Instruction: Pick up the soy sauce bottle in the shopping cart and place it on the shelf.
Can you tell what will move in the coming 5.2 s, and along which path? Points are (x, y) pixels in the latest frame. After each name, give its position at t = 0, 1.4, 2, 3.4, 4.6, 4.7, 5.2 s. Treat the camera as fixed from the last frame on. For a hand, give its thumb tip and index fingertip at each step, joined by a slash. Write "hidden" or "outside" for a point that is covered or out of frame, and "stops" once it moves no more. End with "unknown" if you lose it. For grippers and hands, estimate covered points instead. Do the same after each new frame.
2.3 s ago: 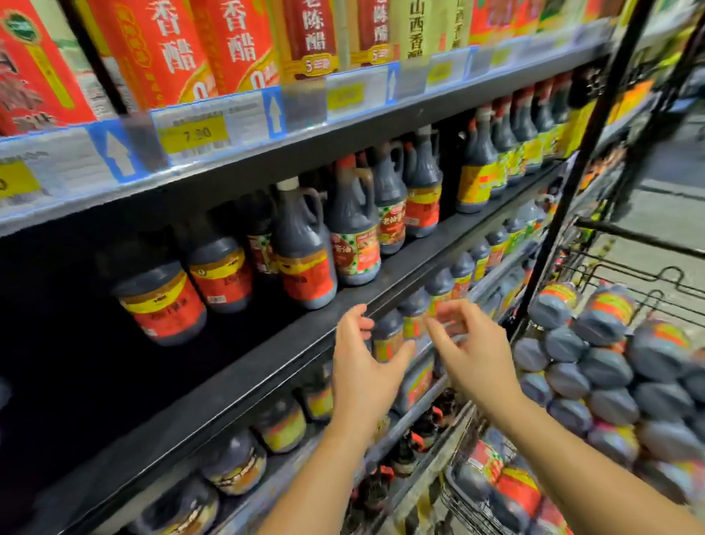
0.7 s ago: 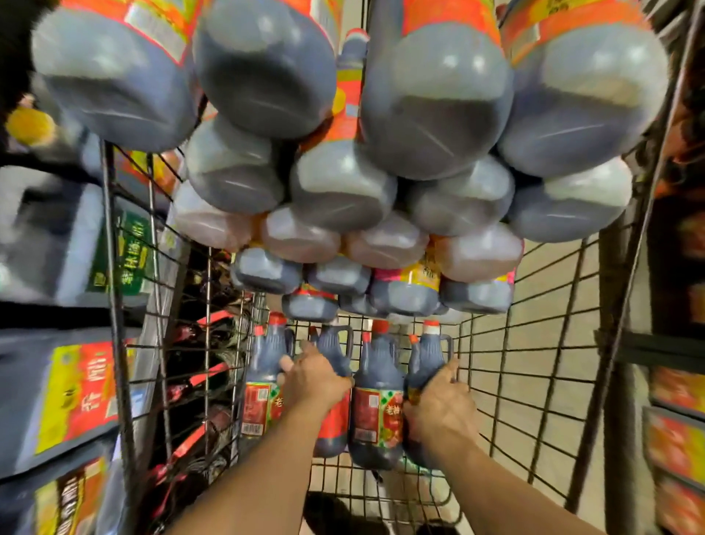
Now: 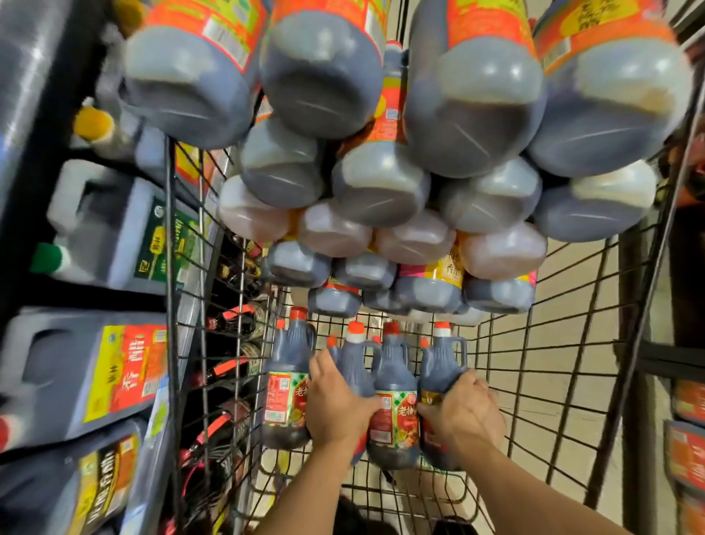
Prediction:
soy sauce jug with red and yellow label: (352, 388) outside hidden hidden hidden hidden hidden
soy sauce jug with red and yellow label: (441, 388) (433, 518) hidden hidden hidden hidden hidden
left hand: (385, 398)/(334, 352) outside unknown
right hand: (413, 400)/(463, 379) (375, 531)/(440, 443) unknown

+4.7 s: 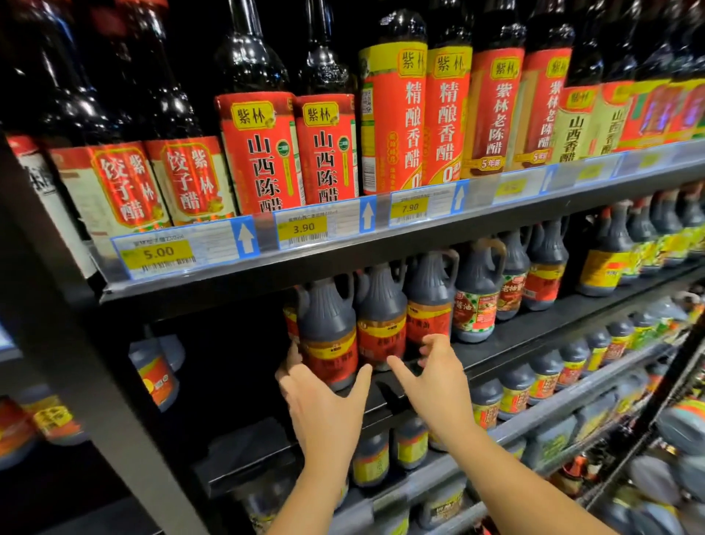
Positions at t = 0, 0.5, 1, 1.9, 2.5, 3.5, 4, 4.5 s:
soy sauce jug with green checked label: outside outside outside outside outside (648, 469) (491, 376) (311, 388)
soy sauce jug with green checked label: outside outside outside outside outside outside (615, 387) (426, 365)
left hand: (369, 364)/(306, 344) (569, 448)/(538, 410) outside outside outside (704, 522)/(632, 441) (544, 427)/(479, 342) (357, 411)/(290, 361)
right hand: (390, 356)/(423, 340) (594, 449)/(614, 456) outside outside outside outside (565, 428)/(630, 362) (398, 422)/(439, 336)

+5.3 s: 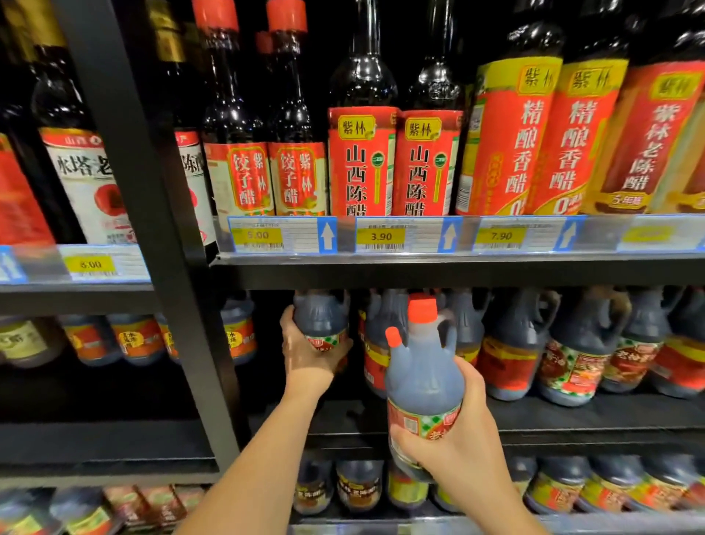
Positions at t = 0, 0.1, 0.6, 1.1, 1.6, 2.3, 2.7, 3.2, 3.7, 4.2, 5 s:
soy sauce jug with green checked label: (322, 325) (324, 319) (330, 315) (336, 323) hidden hidden hidden hidden hidden hidden hidden
soy sauce jug with green checked label: (424, 388) (423, 385) (423, 380) (416, 394) (336, 374) (326, 330) (325, 335) (327, 342) (327, 342) hidden hidden
left hand: (353, 338)/(299, 304) (353, 333)/(299, 297) (353, 324)/(307, 302) (350, 352)/(290, 314) (235, 397)/(186, 375) (242, 387)/(223, 376) (241, 405)/(214, 356) (255, 504)/(230, 467) outside outside unknown
right hand: (390, 434)/(441, 355) (389, 428)/(438, 351) (389, 421)/(441, 348) (384, 445)/(434, 365) (296, 413)/(353, 349) (291, 353)/(364, 320) (290, 353)/(367, 317) (321, 412)/(368, 377) outside outside unknown

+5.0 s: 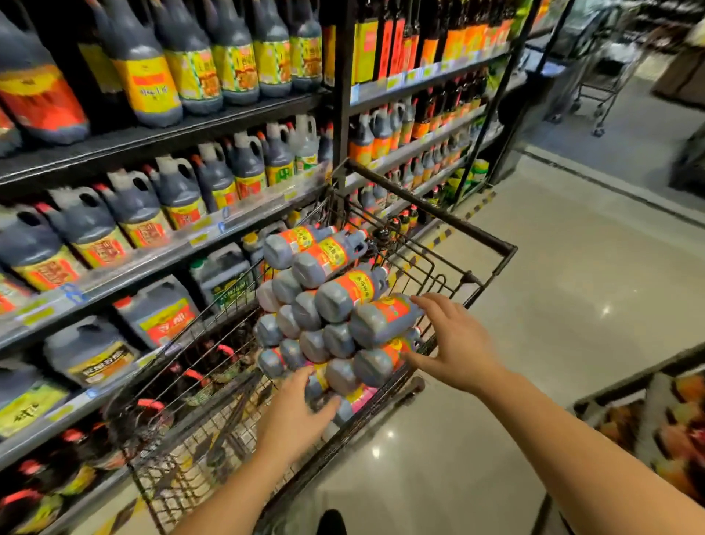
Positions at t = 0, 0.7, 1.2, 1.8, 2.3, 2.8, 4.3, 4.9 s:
left hand: (338, 394)/(316, 365) (356, 403)/(341, 395) (353, 411)/(338, 430) (330, 443)/(314, 453) (277, 520)/(264, 525) outside outside unknown
right hand: (401, 351)/(412, 297) (405, 361)/(381, 297) (414, 360)/(381, 304) (395, 383)/(365, 324) (356, 448)/(332, 374) outside/(262, 466) outside outside

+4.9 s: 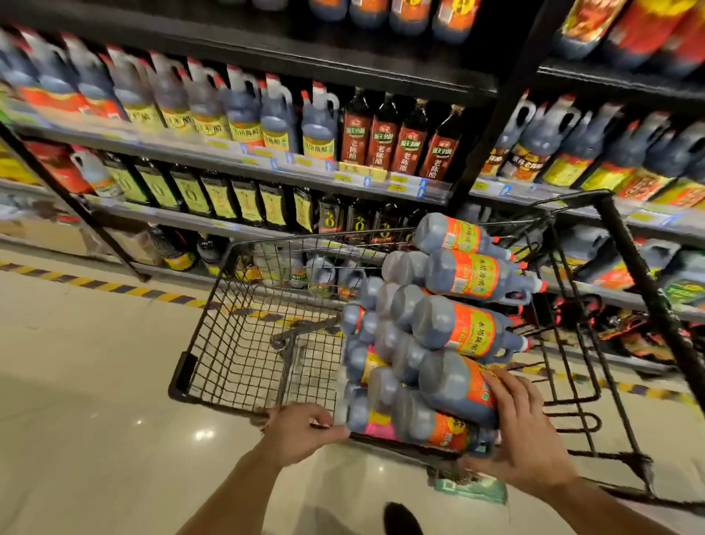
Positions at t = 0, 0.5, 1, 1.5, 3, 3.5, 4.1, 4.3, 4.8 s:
dark jug with yellow and orange label: (474, 276) (474, 276) (474, 276) (474, 276) (477, 280) (475, 285) (485, 167) (470, 81) outside
dark jug with orange label and yellow circle: (463, 386) (463, 386) (463, 386) (463, 386) (467, 393) (474, 392) (516, 280) (500, 150) (441, 19)
left hand: (350, 427)/(334, 427) (283, 361)/(282, 347) (300, 239)/(306, 228) (367, 214)/(378, 207) (471, 277)/(485, 254) (481, 292)/(496, 264) (467, 191)/(508, 139) (454, 111)/(497, 44) (399, 19)/outside
right hand: (458, 459)/(483, 378) (449, 360)/(479, 350) (428, 252)/(449, 256) (444, 268)/(467, 281) (491, 340)/(499, 402) (483, 352)/(494, 379) (490, 232)/(556, 278) (458, 117)/(534, 130) (400, 6)/outside

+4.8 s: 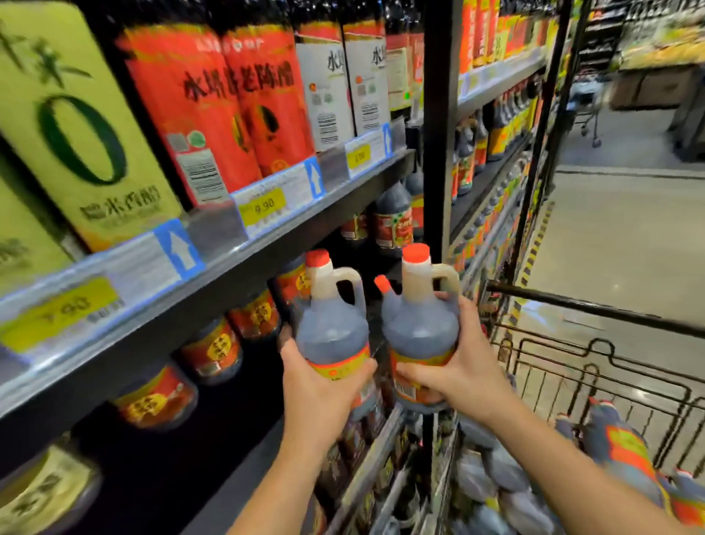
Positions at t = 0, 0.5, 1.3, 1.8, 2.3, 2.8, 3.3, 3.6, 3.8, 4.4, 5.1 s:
dark jug with yellow and orange label: (333, 342) (292, 332) (290, 311) stops
dark jug with orange label and yellow circle: (421, 333) (357, 303) (333, 280) (326, 278) (327, 284) (327, 284) (327, 284) (327, 284) (327, 284) (327, 284) hidden
dark jug with yellow and orange label: (497, 401) (497, 401) (497, 401) (497, 401) (497, 401) (497, 401) (505, 383) (499, 383) (498, 381) (487, 385) (327, 345)
dark jug with yellow and orange label: (619, 450) (619, 450) (619, 450) (619, 450) (619, 450) (619, 450) (616, 451) (610, 452) (611, 449) (601, 414) (405, 325)
left hand: (370, 363)/(322, 324) (321, 345)/(243, 327) (317, 325)/(245, 314) (315, 319)/(245, 307) (337, 347)/(285, 338) (506, 403)/(468, 364) (526, 404)/(485, 375) (531, 411)/(479, 366) (520, 415)/(478, 372) (520, 411)/(472, 369) (360, 374)/(331, 342)
right hand: (398, 365)/(432, 292) (340, 329)/(368, 273) (335, 301)/(348, 260) (330, 297)/(337, 261) (375, 338)/(387, 303) (578, 415)/(603, 412) (589, 414)/(613, 420) (577, 422)/(616, 421) (583, 423)/(631, 425) (570, 416)/(621, 381) (381, 356)/(413, 291)

